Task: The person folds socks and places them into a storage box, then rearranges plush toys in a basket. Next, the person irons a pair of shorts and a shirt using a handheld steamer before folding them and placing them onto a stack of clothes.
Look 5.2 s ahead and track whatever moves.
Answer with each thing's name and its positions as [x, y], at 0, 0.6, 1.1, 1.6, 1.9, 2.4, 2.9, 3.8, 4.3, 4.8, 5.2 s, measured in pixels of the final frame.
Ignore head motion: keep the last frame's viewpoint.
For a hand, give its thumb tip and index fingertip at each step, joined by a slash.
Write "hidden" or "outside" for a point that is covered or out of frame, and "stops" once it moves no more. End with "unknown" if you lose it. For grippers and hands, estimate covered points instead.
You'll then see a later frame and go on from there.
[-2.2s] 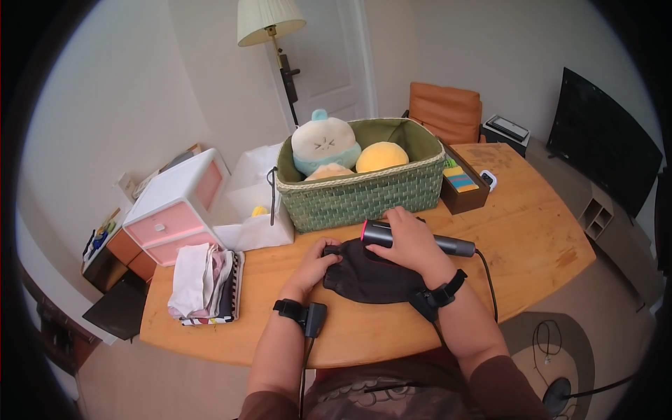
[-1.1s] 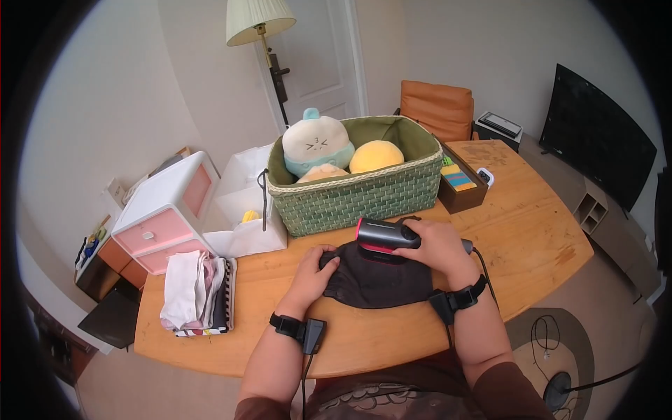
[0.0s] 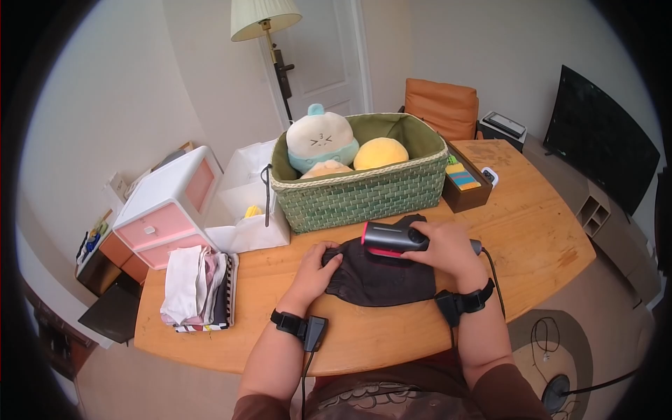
gray and pink handheld steamer iron: [416, 240] [430, 232] [404, 250] stops
pink steamer end cap: [364, 233] [382, 219] [350, 244] [348, 244] [349, 243] [348, 241] [352, 254] [353, 252] [352, 253] [350, 252] [344, 246]
right hand: [406, 256]/[414, 228] [418, 245]/[430, 221] [394, 268]/[404, 239] [390, 268]/[398, 234] [388, 264]/[396, 234] [387, 265]/[405, 238] stops

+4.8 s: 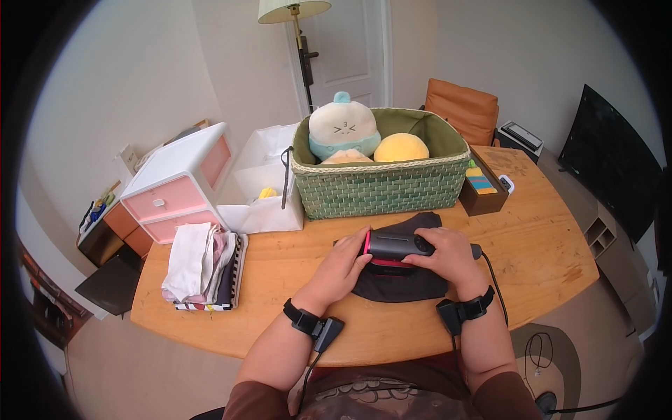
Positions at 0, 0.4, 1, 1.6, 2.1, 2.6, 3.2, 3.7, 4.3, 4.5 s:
pink steamer end cap: [366, 243] [361, 236] [355, 234] [357, 237] [363, 238] [369, 241] [371, 242] [371, 242] [367, 241] [366, 243]
left hand: [370, 256]/[367, 227] [357, 244]/[364, 230] [346, 239]/[356, 226] [348, 242]/[358, 228] [362, 249]/[362, 230] [362, 249]/[367, 233] [368, 253]/[369, 228] stops

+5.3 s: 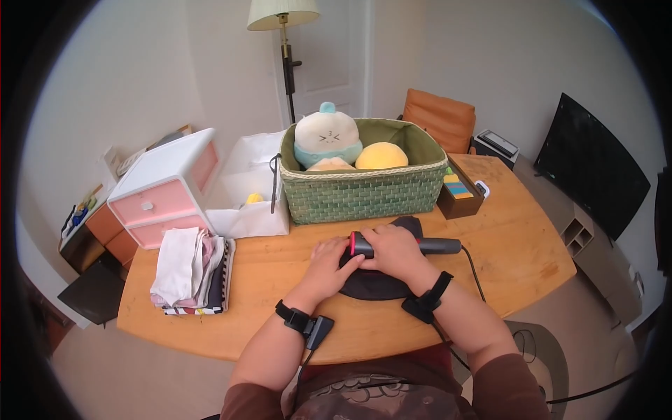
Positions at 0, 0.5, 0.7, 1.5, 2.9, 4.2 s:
gray and pink handheld steamer iron: [400, 246] [433, 234] [433, 234] [433, 233] [425, 240] [427, 249]
pink steamer end cap: [352, 244] [389, 223] [388, 222] [386, 224] [376, 227] [376, 237]
right hand: [359, 261]/[368, 235] [387, 242]/[402, 217] [387, 239]/[402, 217] [385, 243]/[398, 219] [376, 245]/[392, 224] [376, 253]/[393, 234]

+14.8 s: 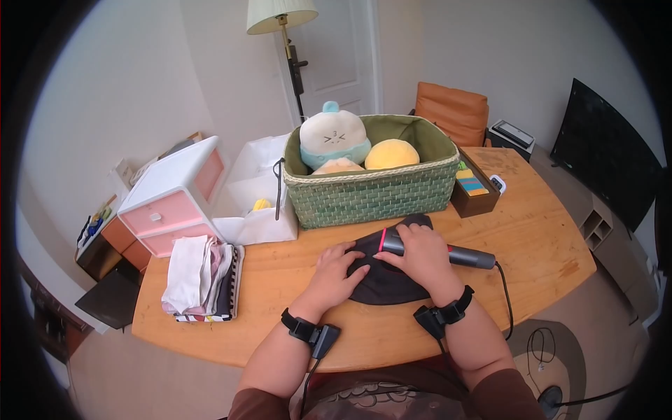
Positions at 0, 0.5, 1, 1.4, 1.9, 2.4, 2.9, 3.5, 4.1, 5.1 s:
right hand: [379, 259]/[403, 235] [380, 262]/[400, 237] [382, 263]/[399, 237] [379, 265]/[396, 238] [388, 259]/[395, 234] [394, 261]/[406, 225] [389, 269]/[406, 234] [373, 261]/[386, 225] [373, 251]/[386, 228] [383, 256]/[401, 236]

